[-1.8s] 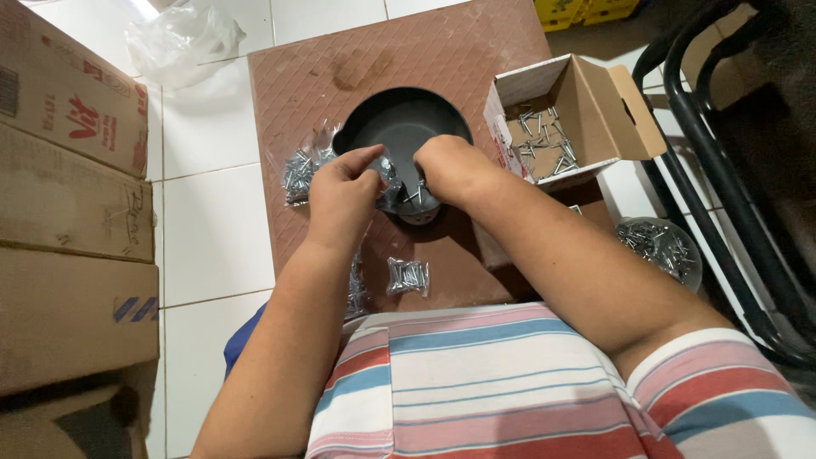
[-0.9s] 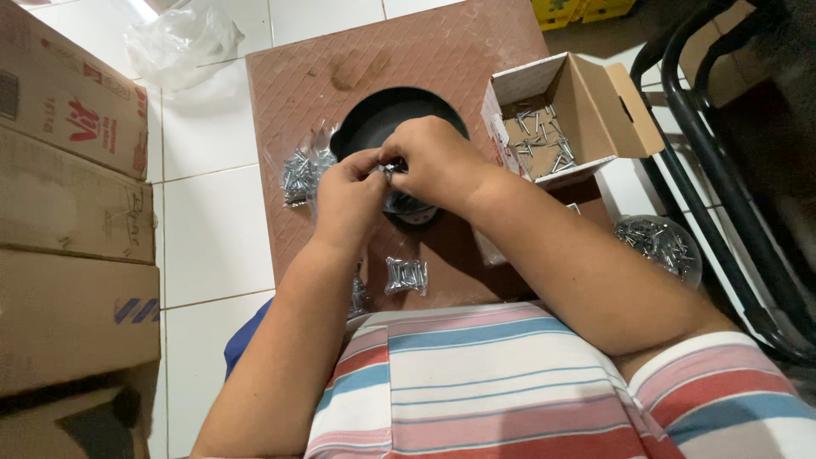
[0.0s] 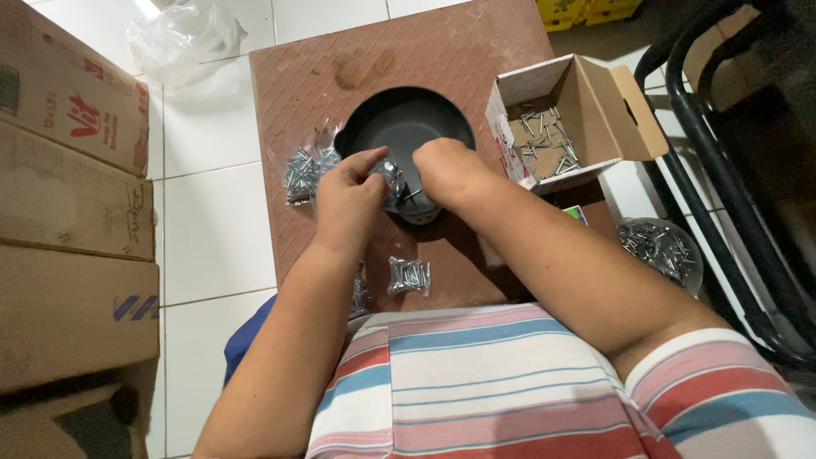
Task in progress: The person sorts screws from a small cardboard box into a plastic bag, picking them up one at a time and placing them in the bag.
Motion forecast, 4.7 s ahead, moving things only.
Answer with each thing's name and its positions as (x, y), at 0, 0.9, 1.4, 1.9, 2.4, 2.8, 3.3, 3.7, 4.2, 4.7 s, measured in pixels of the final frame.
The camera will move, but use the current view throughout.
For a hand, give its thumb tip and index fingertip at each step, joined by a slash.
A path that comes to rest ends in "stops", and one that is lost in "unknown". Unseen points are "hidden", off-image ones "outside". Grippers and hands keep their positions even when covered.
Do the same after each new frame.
clear plastic bag filled with screws: (394, 186) (401, 188) (392, 185) (390, 185) (395, 191) (410, 190) (427, 193) (300, 181) stops
few silver screws: (412, 195) (414, 194) (415, 193) (422, 179) hidden hidden hidden hidden hidden hidden
left hand: (376, 185)/(384, 149) (377, 179)/(382, 149) (371, 181)/(380, 146) (370, 179)/(379, 145) (379, 172)/(385, 140) (391, 180)/(412, 144) (429, 189)/(429, 179) (304, 163)/(300, 160) (300, 188)/(302, 191) (300, 194)/(267, 179)
right hand: (422, 171)/(427, 174) (388, 154)/(376, 145) (425, 189)/(413, 179) (420, 174)/(412, 169) (384, 163)/(377, 147) (423, 186)/(425, 186) (430, 177)/(426, 178) (430, 144)/(427, 124) (440, 142)/(440, 128) (446, 143)/(446, 133)

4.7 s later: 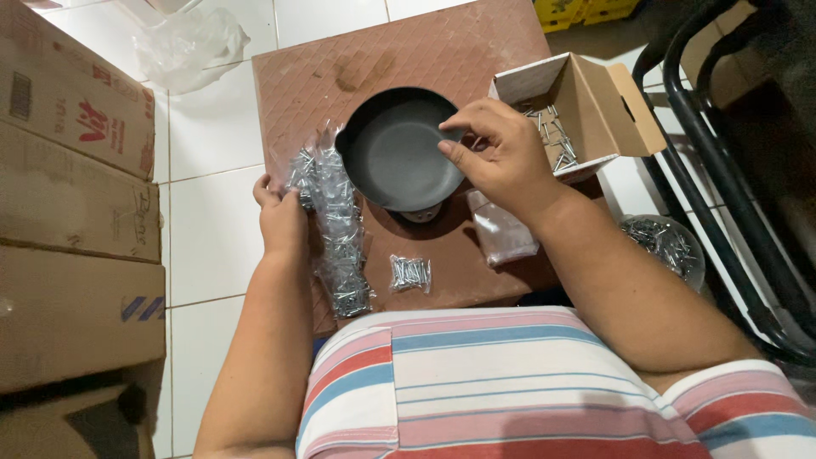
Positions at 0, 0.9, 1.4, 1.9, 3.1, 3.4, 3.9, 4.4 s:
left hand: (300, 193)/(268, 178) (279, 330)/(288, 322) (307, 317)/(305, 331) (302, 320)/(301, 321) (297, 321)/(302, 334) (298, 321)/(301, 337) (300, 318)/(301, 327) (299, 315)/(301, 329)
right hand: (440, 139)/(440, 128) (570, 97)/(565, 103) (510, 139)/(495, 122) (539, 166)/(508, 151) (538, 170)/(516, 158) (535, 172)/(517, 163) (541, 169)/(531, 174) (536, 161)/(527, 159)

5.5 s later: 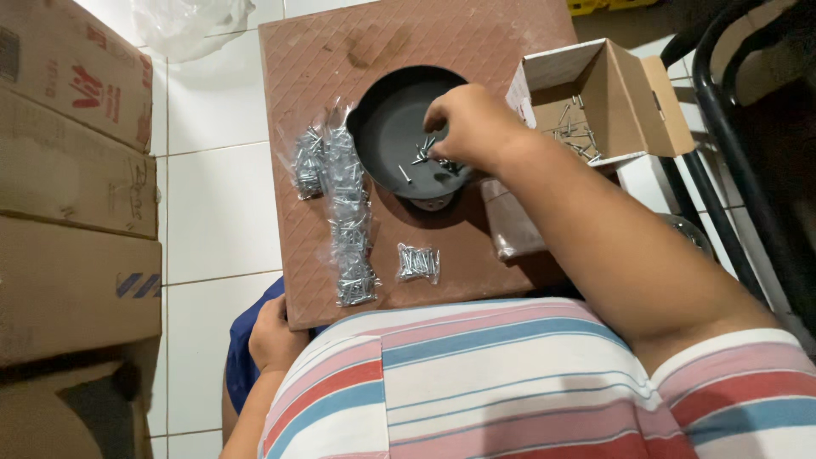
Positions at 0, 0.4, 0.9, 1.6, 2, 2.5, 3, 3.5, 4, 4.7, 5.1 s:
small bunch of silver screws: hidden hidden hidden hidden hidden (556, 134) (414, 146) (423, 150) (433, 149) stops
right hand: (437, 146)/(432, 129) (560, 155)/(572, 145) (560, 163)/(547, 157) (563, 160)/(533, 148) (565, 169)/(545, 166) (560, 147)/(558, 144) (425, 154)/(419, 152) (440, 150)/(424, 141) (560, 158)/(576, 147) (569, 163)/(551, 169) (567, 162)/(539, 161)

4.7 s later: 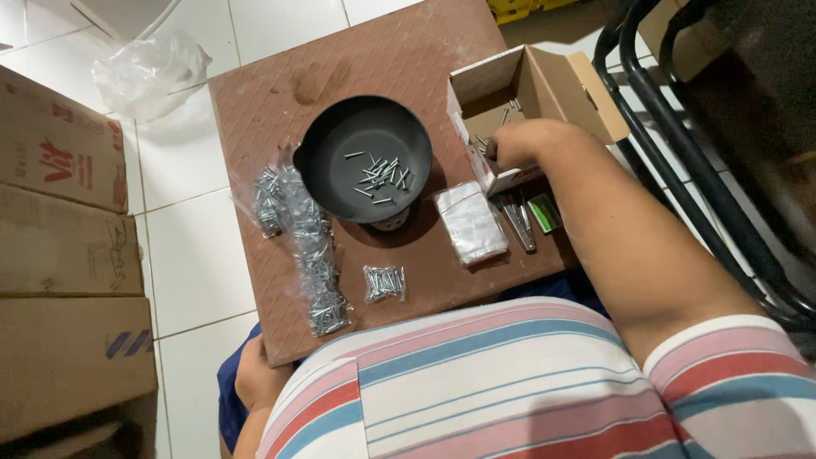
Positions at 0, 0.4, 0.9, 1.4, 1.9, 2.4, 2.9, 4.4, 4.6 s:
right hand: (510, 167)/(498, 174) (509, 166)/(487, 168) (499, 183)/(504, 175) (498, 157)/(489, 154) (392, 161)/(374, 163) (399, 144)/(385, 134) (482, 173)/(472, 139) (503, 122)/(497, 114) (508, 118)/(492, 114)

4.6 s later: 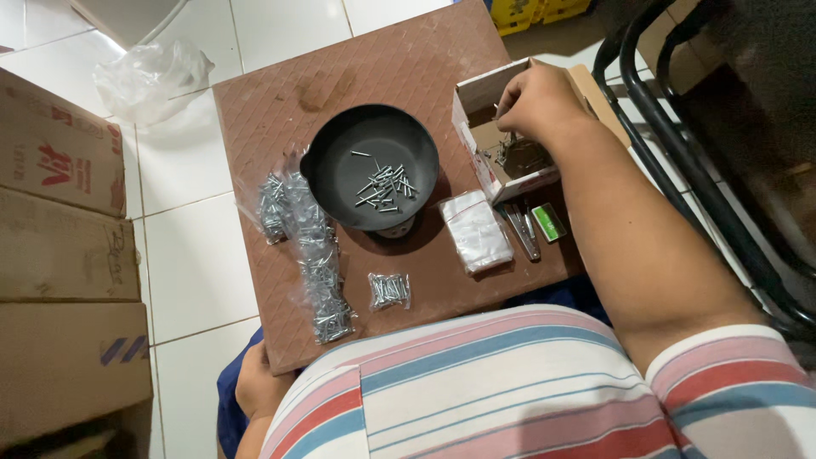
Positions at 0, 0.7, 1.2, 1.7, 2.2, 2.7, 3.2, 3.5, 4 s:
pinch of silver screws: (497, 117) (371, 178) (428, 139) (438, 145) (379, 177) (474, 113) (479, 114) (395, 167) hidden
right hand: (514, 128)/(498, 124) (384, 177)/(371, 178) (425, 138)/(428, 128) (434, 144)/(439, 134) (398, 179)/(374, 174) (474, 122)/(471, 104) (477, 122)/(477, 108) (398, 171)/(386, 164) (450, 135)/(449, 123)

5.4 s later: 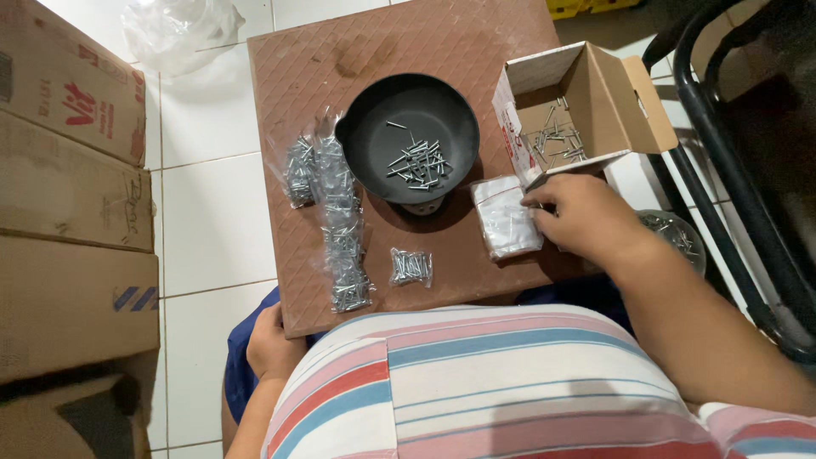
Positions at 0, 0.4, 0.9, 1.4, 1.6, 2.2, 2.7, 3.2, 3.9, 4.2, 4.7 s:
empty clear plastic bag: hidden (502, 215) (503, 217) (507, 218) (510, 217) (426, 231) (450, 274) (443, 270) (447, 257) (429, 268) (420, 264)
left hand: (300, 308)/(301, 321) (299, 307)/(301, 317) (301, 308)/(302, 319) (281, 316)/(288, 306) (231, 321)/(230, 310) (429, 242)/(436, 231) (445, 276)/(441, 272) (434, 267)/(411, 284) (417, 277)/(404, 271) (410, 250)/(423, 230) (407, 269)/(413, 250)
right hand: (538, 214)/(524, 202) (512, 216)/(514, 208) (510, 220)/(507, 205) (523, 207)/(521, 203) (523, 197)/(522, 198) (442, 258)/(439, 256) (455, 256)/(451, 253) (458, 253)/(458, 250) (479, 239)/(468, 243) (461, 281)/(444, 274) (433, 287)/(431, 274)

